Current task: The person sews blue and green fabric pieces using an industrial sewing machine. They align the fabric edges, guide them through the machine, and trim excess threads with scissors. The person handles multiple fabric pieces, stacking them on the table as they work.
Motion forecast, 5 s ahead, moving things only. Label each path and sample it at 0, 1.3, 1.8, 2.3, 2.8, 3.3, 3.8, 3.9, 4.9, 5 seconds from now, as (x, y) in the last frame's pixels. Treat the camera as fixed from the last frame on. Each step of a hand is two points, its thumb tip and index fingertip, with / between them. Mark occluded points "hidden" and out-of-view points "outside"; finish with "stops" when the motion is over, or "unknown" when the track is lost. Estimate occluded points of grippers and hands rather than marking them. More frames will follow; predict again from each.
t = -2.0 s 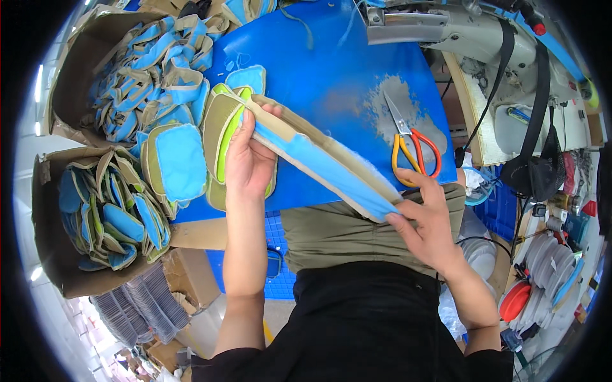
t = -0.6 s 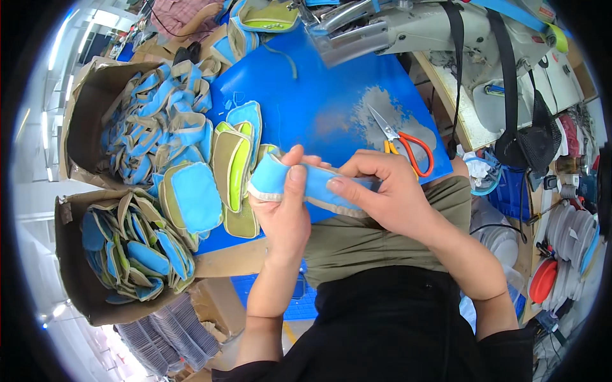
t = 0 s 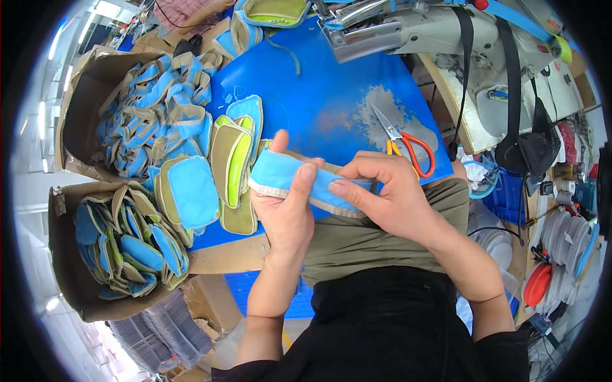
blue and tan zippered fabric loop: (316, 184) (329, 211) (324, 215) (322, 206) (332, 198) (335, 207) (335, 210) (344, 221) (339, 228) (337, 223)
green mesh fabric panel: (229, 162) (243, 157) (246, 149) (291, 164) (310, 148) (323, 164) (320, 172) (326, 173) (338, 175) (325, 183)
left hand: (310, 168)/(279, 135) (226, 159)/(218, 159) (232, 165)/(225, 154) (291, 186)/(283, 176) (317, 180)/(327, 176) (323, 197)/(317, 192) (318, 205)/(313, 199) (319, 218)/(315, 212) (323, 232)/(319, 226) (321, 222)/(318, 216)
right hand: (337, 189)/(340, 185) (361, 243)/(353, 237) (351, 245)/(343, 242) (345, 196)/(342, 188) (355, 189)/(357, 180) (359, 194)/(362, 187) (356, 199)/(359, 193) (355, 186)/(357, 185) (370, 173)/(354, 171) (364, 197)/(349, 190)

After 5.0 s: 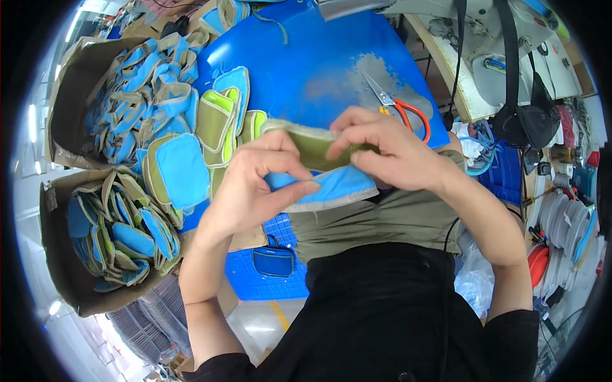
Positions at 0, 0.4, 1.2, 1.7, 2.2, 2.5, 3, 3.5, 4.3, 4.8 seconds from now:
blue and tan zippered fabric loop: (327, 189) (314, 189) (307, 185) (305, 194) (308, 225) (315, 234) (313, 181) (305, 74) (298, 46) (302, 44)
green mesh fabric panel: (314, 146) (309, 157) (304, 158) (299, 169) (301, 204) (308, 210) (317, 125) (391, 115) (353, 73) (355, 70)
left hand: (310, 188)/(306, 182) (292, 182)/(293, 170) (287, 178)/(283, 168) (282, 184)/(262, 189) (282, 216)/(256, 229) (287, 222)/(260, 232) (291, 127)/(245, 122) (295, 16)/(298, 8) outside outside
right hand: (356, 161)/(340, 155) (337, 184)/(343, 172) (338, 174)/(348, 170) (337, 181)/(355, 176) (335, 212)/(367, 211) (345, 219)/(370, 216) (361, 174)/(338, 156) (348, 47)/(318, 42) (332, 7)/(317, 9) (333, 7)/(328, 12)

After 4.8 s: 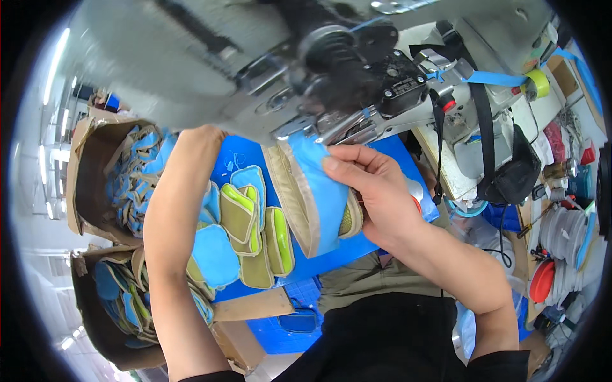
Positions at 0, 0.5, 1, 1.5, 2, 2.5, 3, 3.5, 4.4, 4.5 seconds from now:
blue and tan zippered fabric loop: (308, 193) (306, 186) (292, 201) (321, 206) (320, 201) (313, 193) (309, 189) (315, 194) (313, 238) (311, 239)
green mesh fabric panel: (350, 212) (349, 207) (333, 201) (345, 201) (355, 200) (337, 199) (321, 197) (323, 188) (344, 209) (344, 208)
left hand: (280, 110)/(280, 92) (308, 238)/(304, 238) (303, 252)/(298, 247) (370, 278)/(360, 262) (348, 235)/(349, 219) (356, 230)/(355, 218) (348, 256)/(341, 254) (327, 264)/(316, 256) (315, 219)/(305, 201) (318, 229)/(309, 218)
right hand: (328, 163)/(323, 157) (330, 174)/(323, 160) (358, 223)/(353, 212) (369, 245)/(362, 242) (378, 230)/(374, 218) (350, 207)/(345, 203) (375, 186)/(361, 184) (401, 176)/(372, 164) (335, 311)/(337, 302) (338, 310)/(339, 297)

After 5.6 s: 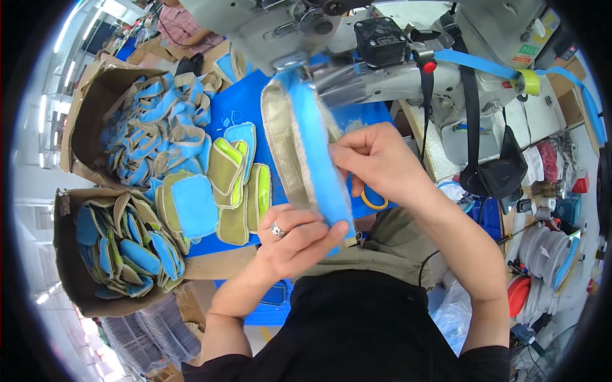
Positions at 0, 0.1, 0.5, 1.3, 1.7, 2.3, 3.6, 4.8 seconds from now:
blue and tan zippered fabric loop: (308, 158) (309, 156) (309, 157) (308, 151) (312, 157) (311, 154) (305, 151) (306, 133)
left hand: (332, 227)/(341, 229) (335, 227)/(344, 228) (339, 230)/(346, 234) (327, 232)/(338, 228) (328, 239)/(340, 230) (329, 239)/(342, 231) (307, 144)/(308, 128) (305, 140)/(319, 113)
right hand: (329, 152)/(333, 171) (327, 141)/(334, 159) (335, 177)/(336, 187) (343, 206)/(345, 177) (341, 174)/(334, 154) (331, 158)/(328, 146) (334, 184)/(338, 167) (323, 145)/(322, 133)

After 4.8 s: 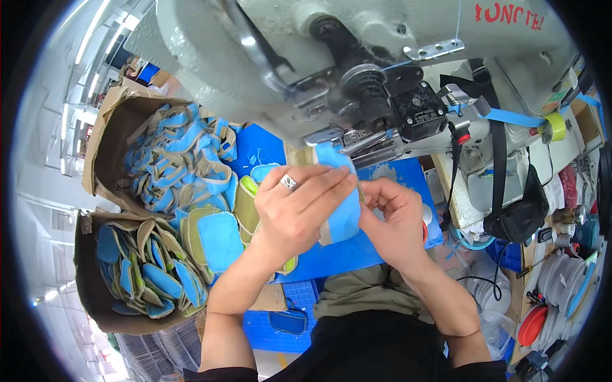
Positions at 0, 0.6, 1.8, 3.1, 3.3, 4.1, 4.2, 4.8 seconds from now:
blue and tan zippered fabric loop: (335, 196) (319, 191) (310, 186) (328, 190) (318, 194) (336, 198) (335, 198) (312, 197)
green mesh fabric panel: hidden (340, 173) (336, 169) (347, 183) (342, 174) (342, 182) (342, 182) (342, 189)
left hand: (334, 205)/(349, 179) (332, 188)/(320, 166) (318, 178)/(312, 162) (329, 187)/(328, 172) (322, 187)/(313, 168) (328, 187)/(340, 170) (330, 188)/(341, 170) (325, 171)/(328, 157)
right hand: (352, 206)/(350, 194) (341, 190)/(354, 173) (330, 179)/(346, 176) (341, 184)/(342, 172) (338, 191)/(338, 177) (352, 194)/(347, 178) (352, 193)/(346, 178) (343, 198)/(341, 182)

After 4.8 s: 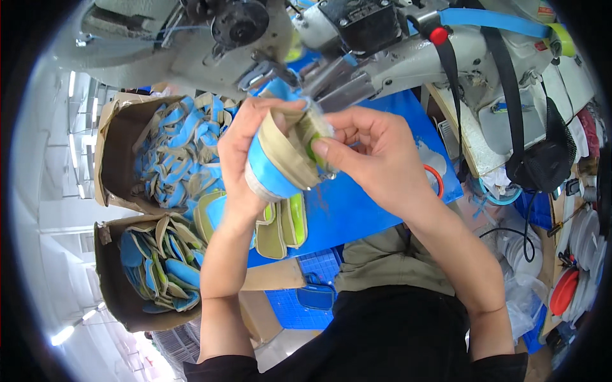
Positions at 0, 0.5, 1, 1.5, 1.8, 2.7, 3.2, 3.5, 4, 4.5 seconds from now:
blue and tan zippered fabric loop: (282, 153) (275, 151) (301, 151) (271, 133) (303, 151) (301, 137) (295, 142) (302, 134) (314, 139) (315, 148)
green mesh fabric panel: (316, 138) (315, 149) (312, 136) (310, 123) hidden hidden hidden hidden hidden hidden
left hand: (284, 120)/(295, 107) (289, 135)/(301, 109) (316, 150)/(310, 107) (271, 111)/(271, 105) (306, 141)/(299, 122) (275, 128)/(297, 119) (283, 110)/(293, 103) (311, 120)/(305, 103) (320, 113)/(307, 101) (320, 104)/(300, 89)
right hand: (318, 149)/(315, 132) (321, 149)/(315, 130) (315, 134)/(314, 118) (318, 138)/(319, 124) (317, 135)/(319, 121) (311, 121)/(315, 108) (311, 134)/(322, 123) (318, 137)/(324, 124) (331, 141)/(334, 123) (339, 139)/(333, 122)

